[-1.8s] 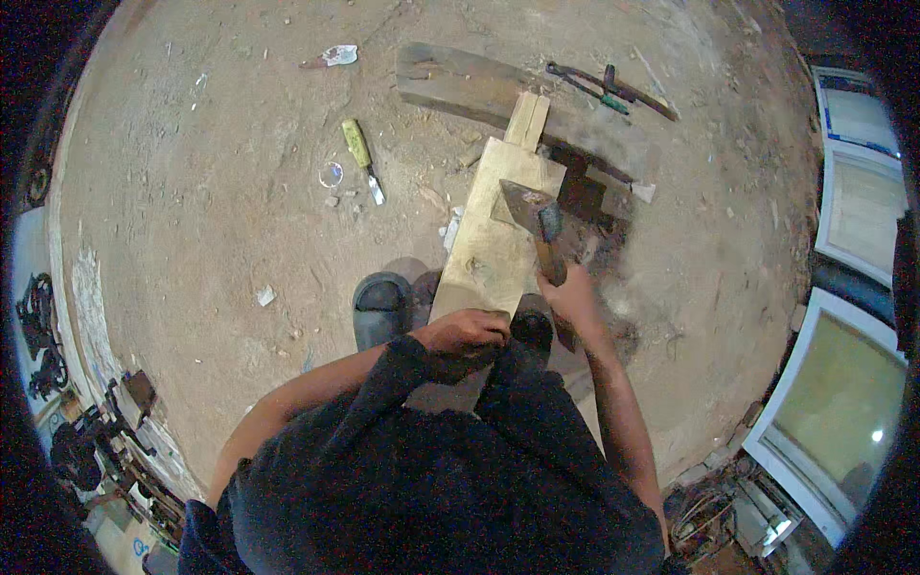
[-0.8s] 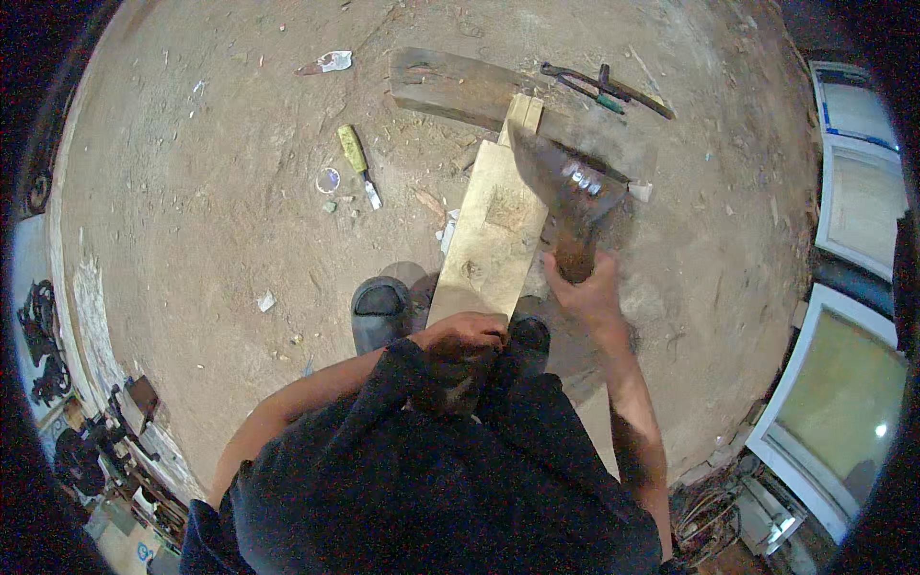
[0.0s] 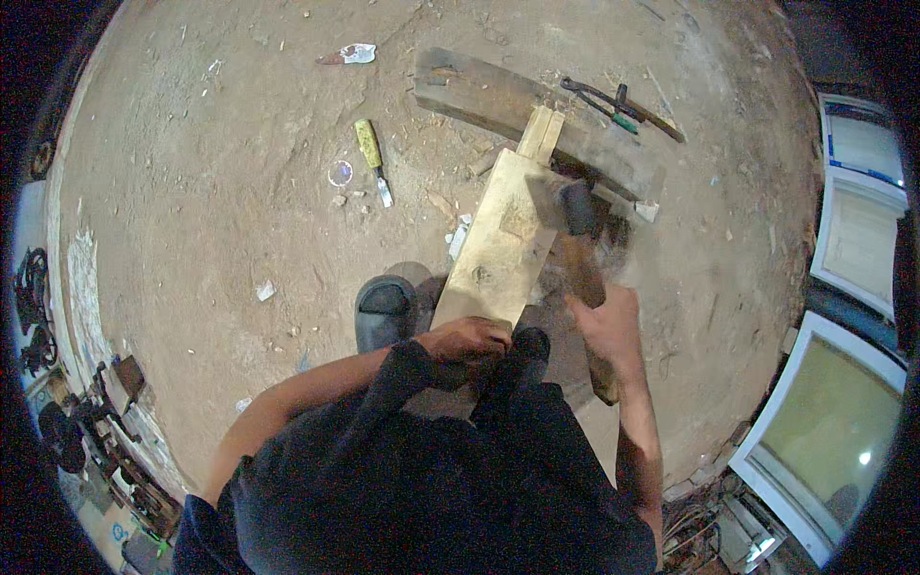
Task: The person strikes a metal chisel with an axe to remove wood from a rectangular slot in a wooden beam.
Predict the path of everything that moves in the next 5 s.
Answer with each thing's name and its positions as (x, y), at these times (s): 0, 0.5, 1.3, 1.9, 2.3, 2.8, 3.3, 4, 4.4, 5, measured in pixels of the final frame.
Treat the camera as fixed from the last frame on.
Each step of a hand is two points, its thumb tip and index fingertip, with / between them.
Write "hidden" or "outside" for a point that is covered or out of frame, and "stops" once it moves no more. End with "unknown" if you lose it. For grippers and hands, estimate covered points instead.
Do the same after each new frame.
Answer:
axe with wooden handle: (581, 262) (549, 270) (585, 265) (549, 258) (580, 262) (555, 261) (641, 241) (623, 238) (572, 236) (559, 249)
right hand: (569, 294)/(580, 290) (540, 295)/(555, 291) (574, 306)/(578, 308) (545, 291)/(556, 286) (570, 295)/(580, 302) (551, 288)/(561, 277) (598, 269)/(604, 265) (589, 271)/(595, 275) (562, 272)/(574, 262) (554, 281)/(564, 271)

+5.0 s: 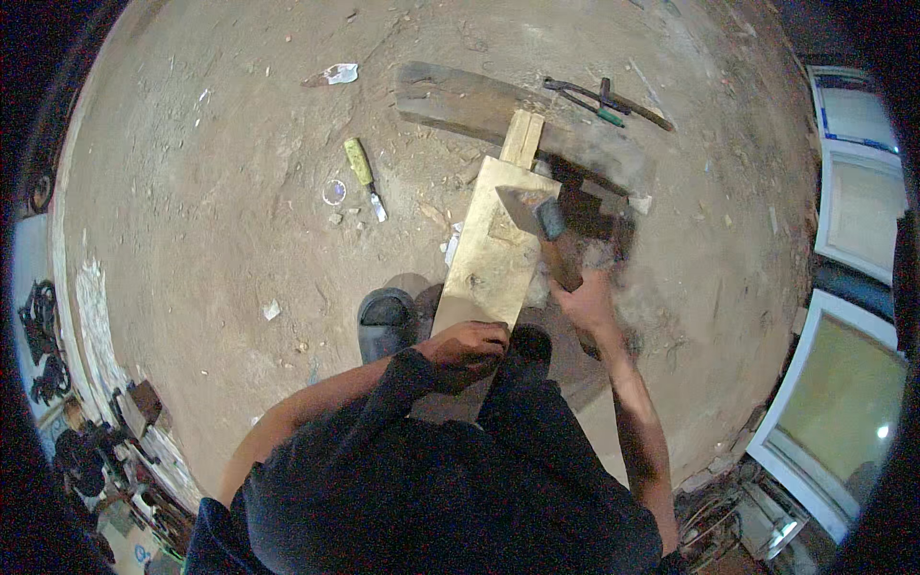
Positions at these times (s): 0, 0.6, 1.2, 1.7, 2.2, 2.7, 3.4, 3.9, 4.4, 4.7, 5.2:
axe with wooden handle: (555, 250) (544, 260) (542, 261) (549, 256) (577, 247) (544, 268) (548, 258) (647, 215) (554, 260) (560, 267) (612, 285)
right hand: (552, 282)/(562, 272) (543, 287)/(557, 280) (543, 283)/(556, 278) (543, 285)/(554, 282) (563, 285)/(572, 300) (538, 299)/(550, 302) (545, 285)/(556, 282) (589, 246)/(598, 244) (544, 286)/(556, 291) (551, 297)/(552, 310) (605, 317)/(621, 313)

